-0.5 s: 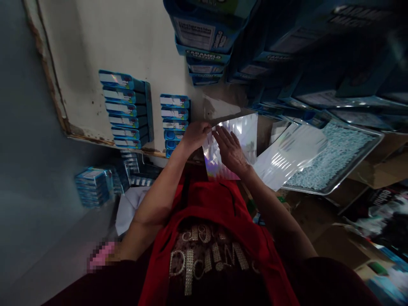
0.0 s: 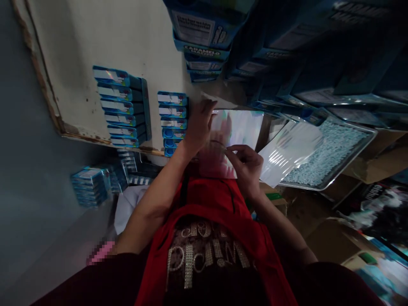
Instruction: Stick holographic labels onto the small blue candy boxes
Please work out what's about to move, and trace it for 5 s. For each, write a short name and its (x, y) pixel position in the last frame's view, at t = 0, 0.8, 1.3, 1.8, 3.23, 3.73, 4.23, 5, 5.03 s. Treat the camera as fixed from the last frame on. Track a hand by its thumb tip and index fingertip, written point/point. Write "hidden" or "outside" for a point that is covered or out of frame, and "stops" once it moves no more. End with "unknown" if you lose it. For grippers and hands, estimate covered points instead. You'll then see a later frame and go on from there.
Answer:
holographic label sheet: (235, 143) (216, 144) (216, 144) (216, 144) (216, 144) (216, 144) (217, 145) (223, 146) (224, 146)
holographic label strip: (219, 144) (184, 150) (165, 134) (168, 133) (172, 133) stops
holographic label strip: hidden hidden hidden hidden (163, 145) (169, 144) stops
left hand: (214, 114)/(217, 111) (180, 146)/(181, 149) (159, 130)/(160, 134) (163, 128)/(162, 131) (160, 141)/(161, 143) (167, 138)/(164, 135) (188, 155)/(192, 152) (206, 115)/(207, 115) unknown
right hand: (224, 149)/(225, 150) (193, 151)/(198, 154) (172, 133)/(175, 136) (175, 130)/(185, 135) (174, 142)/(183, 142) (178, 140)/(189, 138) (216, 123)/(219, 115) (217, 127)/(212, 120) (217, 128)/(212, 123)

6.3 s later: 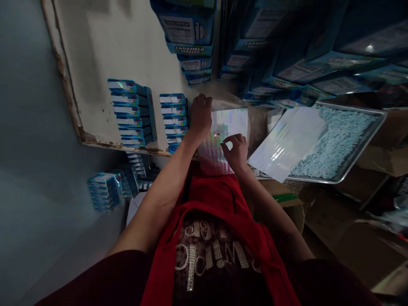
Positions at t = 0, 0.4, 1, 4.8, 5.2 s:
tray of small blue candy boxes: (175, 122) (175, 122) (175, 122) (165, 144) (143, 145)
holographic label strip: (218, 139) (212, 156) (174, 155) hidden hidden
clear plastic bag: hidden hidden hidden (192, 91) (230, 116)
left hand: (206, 109)/(213, 105) (203, 142)/(208, 149) (165, 155)/(166, 157) (182, 168)/(168, 158) (144, 146)/(154, 138)
right hand: (224, 142)/(223, 142) (216, 165)/(221, 166) (180, 151)/(184, 153) (200, 108)/(197, 109) (210, 139)/(219, 143)

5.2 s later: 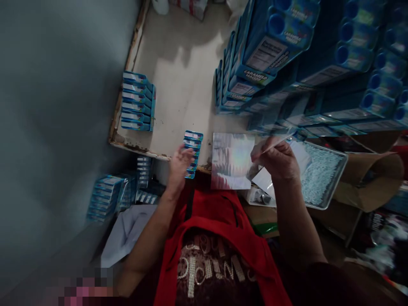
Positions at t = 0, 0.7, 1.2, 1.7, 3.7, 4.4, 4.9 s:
tray of small blue candy boxes: (192, 152) (192, 152) (192, 152) (192, 152) (212, 180) stops
clear plastic bag: (275, 136) (223, 136) (219, 127) (206, 118) (186, 131) (204, 150) (201, 147)
left hand: (187, 151)/(188, 147) (225, 151)/(216, 155) (212, 141)/(212, 145) (208, 132)/(209, 135) (200, 196)/(203, 179) (196, 154)/(198, 156) (209, 154)/(212, 147)
right hand: (264, 146)/(260, 152) (222, 151)/(229, 147) (219, 141)/(224, 142) (205, 136)/(212, 120) (202, 134)/(197, 136) (217, 150)/(217, 151) (214, 149)/(213, 148)

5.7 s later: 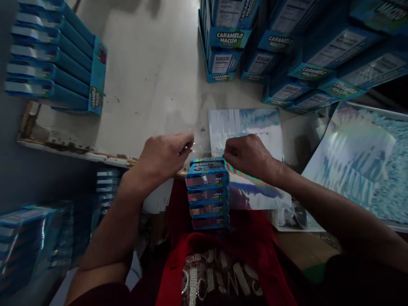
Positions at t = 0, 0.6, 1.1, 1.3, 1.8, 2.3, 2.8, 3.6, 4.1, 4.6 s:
tray of small blue candy boxes: (208, 194) (208, 194) (208, 194) (208, 194) (208, 194) (216, 174) (217, 182) (216, 179) (176, 155) (176, 149)
clear plastic bag: (204, 143) (190, 126) (209, 115) (218, 115) (229, 94) (225, 113) (226, 123) (215, 137) (163, 109) (163, 114)
left hand: (188, 150)/(187, 153) (179, 174)/(183, 169) (188, 170)/(191, 162) (192, 145)/(199, 143) (191, 142)/(202, 136) (190, 152)/(189, 146) (193, 177)/(196, 177) (190, 176)/(185, 153) (200, 175)/(173, 139) unknown
right hand: (230, 156)/(230, 162) (235, 173)/(229, 175) (239, 177)/(234, 173) (244, 149)/(240, 151) (247, 154)/(238, 145) (243, 154)/(237, 153) (238, 179)/(233, 176) (241, 187)/(237, 152) (201, 150)/(188, 123) (194, 193)/(196, 132)

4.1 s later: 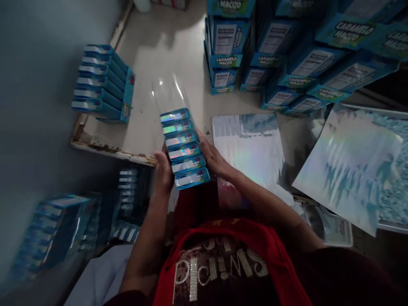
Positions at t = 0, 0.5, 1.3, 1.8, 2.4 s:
tray of small blue candy boxes: (184, 149) (187, 146) (188, 138) (191, 141) (188, 139)
clear plastic bag: (175, 115) (174, 119) (184, 137) (191, 150) (188, 149)
right hand: (203, 145)/(194, 126) (199, 186)/(201, 133) (198, 174)/(199, 145) (203, 171)/(199, 158) (186, 96)/(188, 98)

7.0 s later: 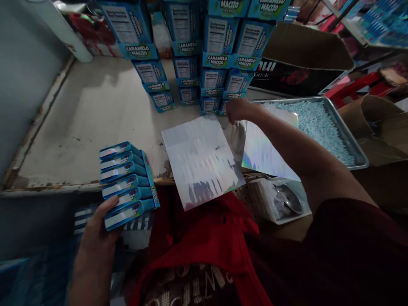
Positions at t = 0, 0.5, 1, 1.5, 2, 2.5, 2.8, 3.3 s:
tray of small blue candy boxes: hidden (146, 197) (164, 192) (152, 189) stops
clear plastic bag: (237, 136) (179, 129) (75, 117) (66, 115) (104, 101) (128, 138) (143, 155) (124, 144)

